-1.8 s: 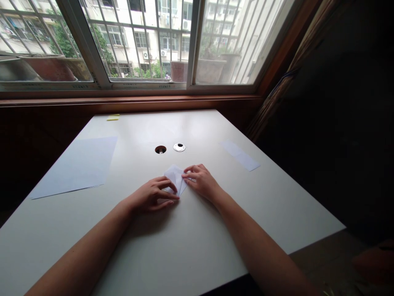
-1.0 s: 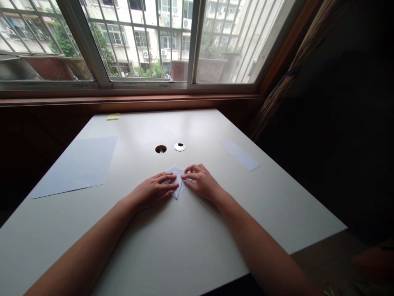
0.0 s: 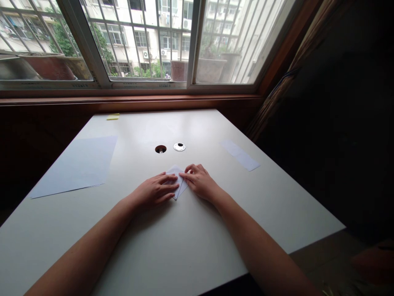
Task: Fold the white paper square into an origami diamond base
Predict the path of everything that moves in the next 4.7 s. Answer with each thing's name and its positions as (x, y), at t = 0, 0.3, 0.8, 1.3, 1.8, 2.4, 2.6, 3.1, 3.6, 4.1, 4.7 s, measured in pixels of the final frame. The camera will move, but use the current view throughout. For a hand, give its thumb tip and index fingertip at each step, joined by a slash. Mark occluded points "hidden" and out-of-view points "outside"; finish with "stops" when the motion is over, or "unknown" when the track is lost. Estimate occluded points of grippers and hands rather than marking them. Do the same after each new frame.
left hand: (172, 195)/(181, 187) (171, 201)/(180, 200) (173, 203)/(180, 201) (171, 200)/(180, 199) (173, 189)/(174, 169) (166, 178)/(170, 170) (168, 181)/(171, 174) (169, 184)/(171, 178) (166, 180)/(170, 177) (165, 178)/(169, 176) (165, 178)/(165, 181)
right hand: (185, 180)/(178, 175) (185, 180)/(178, 176) (181, 187)/(180, 176) (183, 179)/(181, 171) (182, 188)/(181, 175) (184, 183)/(188, 182) (184, 185)/(185, 183) (181, 184)/(182, 186) (184, 187)/(180, 188) (181, 193)/(180, 190) (176, 194)/(179, 190)

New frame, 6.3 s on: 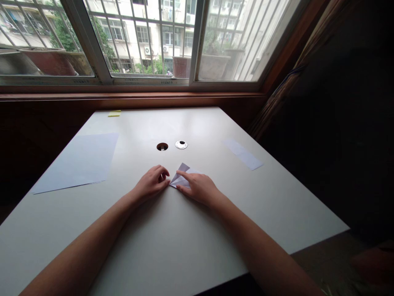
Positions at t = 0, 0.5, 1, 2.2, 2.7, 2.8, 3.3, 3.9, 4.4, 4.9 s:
folded white origami paper: (180, 176) (182, 177) (182, 178) (180, 178) (180, 180) (181, 180) (183, 182) (182, 185) (184, 181) (186, 182)
right hand: (178, 186)/(179, 172) (178, 189)/(178, 171) (180, 186)/(178, 173) (179, 187)/(175, 185) (180, 181)/(180, 182) (182, 179)/(180, 181) (185, 176)/(182, 176) (181, 177)/(179, 178) (188, 172)/(187, 172) (196, 167)/(196, 168)

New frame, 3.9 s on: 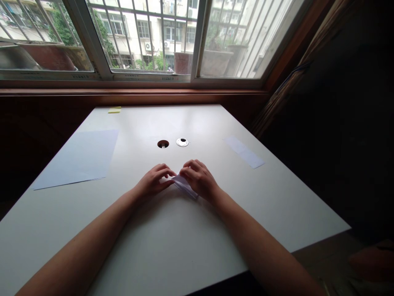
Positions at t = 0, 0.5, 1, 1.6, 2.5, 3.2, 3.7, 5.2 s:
folded white origami paper: (184, 183) (186, 179) (188, 180) (189, 180) (189, 175) (188, 174) (187, 172) (181, 176)
left hand: (174, 181)/(176, 177) (172, 178)/(176, 172) (171, 178)/(174, 177) (171, 178)/(174, 179) (177, 183)/(177, 175) (180, 185)/(184, 184) (177, 180)/(180, 166) (176, 188)/(181, 171)
right hand: (183, 174)/(181, 176) (191, 169)/(189, 170) (199, 164)/(198, 165) (199, 174)/(203, 172) (200, 170)/(194, 168) (198, 170)/(194, 162) (196, 167)/(193, 157) (189, 171)/(182, 165)

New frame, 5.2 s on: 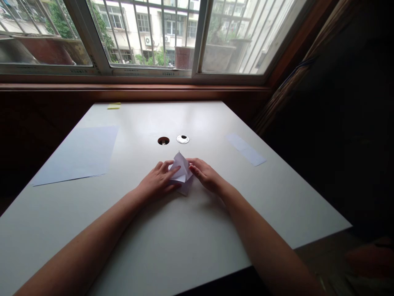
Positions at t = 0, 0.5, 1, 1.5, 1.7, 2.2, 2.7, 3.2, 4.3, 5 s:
left hand: (177, 185)/(181, 167) (172, 172)/(174, 170) (174, 184)/(176, 183) (175, 180)/(175, 169) (174, 179)/(172, 173) (175, 178)/(174, 176) (173, 177)/(171, 176) (172, 176)/(172, 174) (173, 177)/(174, 176) (171, 179)/(167, 159)
right hand: (190, 168)/(183, 161) (189, 174)/(188, 174) (192, 176)/(186, 170) (192, 180)/(183, 164) (192, 178)/(185, 164) (178, 174)/(174, 156) (202, 159)/(196, 152) (193, 163)/(187, 155) (202, 151)/(199, 151) (176, 163)/(172, 160)

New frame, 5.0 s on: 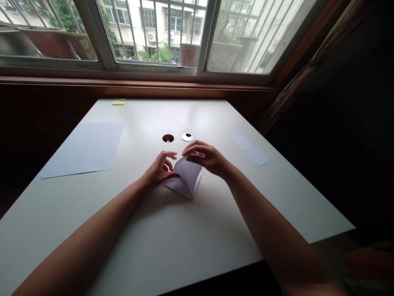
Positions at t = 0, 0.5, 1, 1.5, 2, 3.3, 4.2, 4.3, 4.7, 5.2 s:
folded white origami paper: (187, 176) (196, 178) (192, 182) (193, 183) (190, 186) (188, 189) (191, 183) (191, 183) (192, 184) (195, 183)
left hand: (180, 175)/(176, 156) (178, 170)/(182, 160) (181, 172)/(182, 162) (181, 175)/(183, 159) (193, 193)/(203, 167) (190, 180)/(186, 182) (181, 187)/(176, 186) (181, 189)/(177, 185) (182, 186)/(179, 185) (186, 186)/(184, 187)
right hand: (188, 159)/(184, 156) (193, 156)/(192, 149) (200, 150)/(197, 144) (207, 189)/(202, 181) (202, 188)/(197, 188) (200, 201)/(199, 193) (196, 188)/(197, 190) (195, 189)/(196, 191) (196, 192)/(197, 192) (196, 190)/(193, 182)

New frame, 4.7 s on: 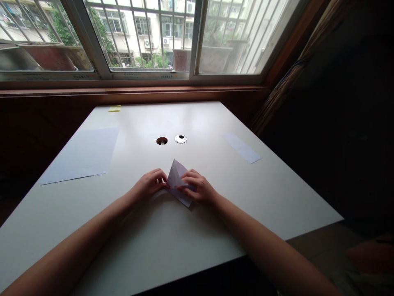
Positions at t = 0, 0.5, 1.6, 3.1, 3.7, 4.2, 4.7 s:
left hand: (168, 184)/(166, 184) (172, 185)/(170, 186) (163, 174)/(166, 169) (167, 184)/(178, 176) (169, 176)/(175, 175) (165, 185)/(177, 181) (160, 183)/(169, 180)
right hand: (179, 189)/(181, 189) (179, 187)/(177, 180) (183, 187)/(172, 177) (186, 182)/(177, 175) (184, 178)/(178, 175) (193, 180)/(182, 180) (196, 181)/(185, 177)

